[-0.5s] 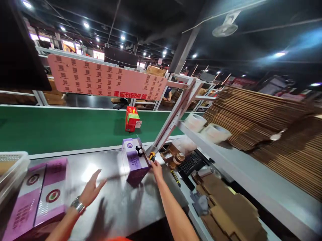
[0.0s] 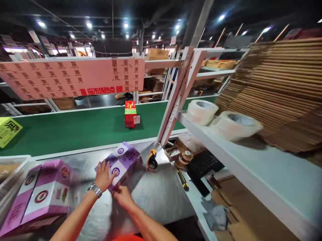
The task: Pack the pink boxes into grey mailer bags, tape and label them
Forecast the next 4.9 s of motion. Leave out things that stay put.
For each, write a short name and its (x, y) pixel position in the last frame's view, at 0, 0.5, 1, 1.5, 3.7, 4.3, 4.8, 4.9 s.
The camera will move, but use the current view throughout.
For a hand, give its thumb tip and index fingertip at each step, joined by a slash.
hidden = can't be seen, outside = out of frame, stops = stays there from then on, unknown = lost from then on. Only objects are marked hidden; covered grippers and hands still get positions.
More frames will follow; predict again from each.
purple carton box: (119, 165) (108, 175) (107, 173) (109, 172) (108, 172) (107, 174) (114, 175) (114, 176)
white shipping label: hidden (132, 176) (119, 190) (125, 191) (187, 146) stops
yellow tape dispenser: (151, 161) (151, 161) (151, 161) (151, 161) (151, 161) (151, 161) (146, 160) (145, 160)
left hand: (115, 171)/(108, 162) (107, 172)/(103, 164) (99, 172)/(101, 163) (100, 171)/(102, 163) (102, 171)/(104, 163) (102, 169)/(103, 162) (99, 165)/(94, 157) (98, 164)/(94, 157)

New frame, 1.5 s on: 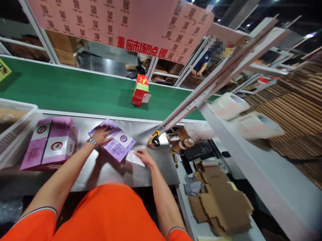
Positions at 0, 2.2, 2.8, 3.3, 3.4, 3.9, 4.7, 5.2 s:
purple carton box: (113, 141) (111, 140) (111, 141) (117, 142) (117, 143) (117, 143) (132, 161) (129, 160)
white shipping label: (135, 158) (198, 134) (201, 133) (204, 133) stops
yellow tape dispenser: (155, 139) (155, 139) (155, 139) (152, 137) (151, 137) (147, 135) (135, 149) (133, 151)
left hand: (112, 138)/(113, 131) (112, 138)/(113, 131) (112, 137)/(113, 131) (112, 132)/(106, 124) (111, 131)/(106, 124) (113, 133)/(104, 125) (120, 133)/(122, 139) (112, 128)/(111, 132)
right hand: (134, 154)/(135, 155) (211, 134)/(207, 136) unknown

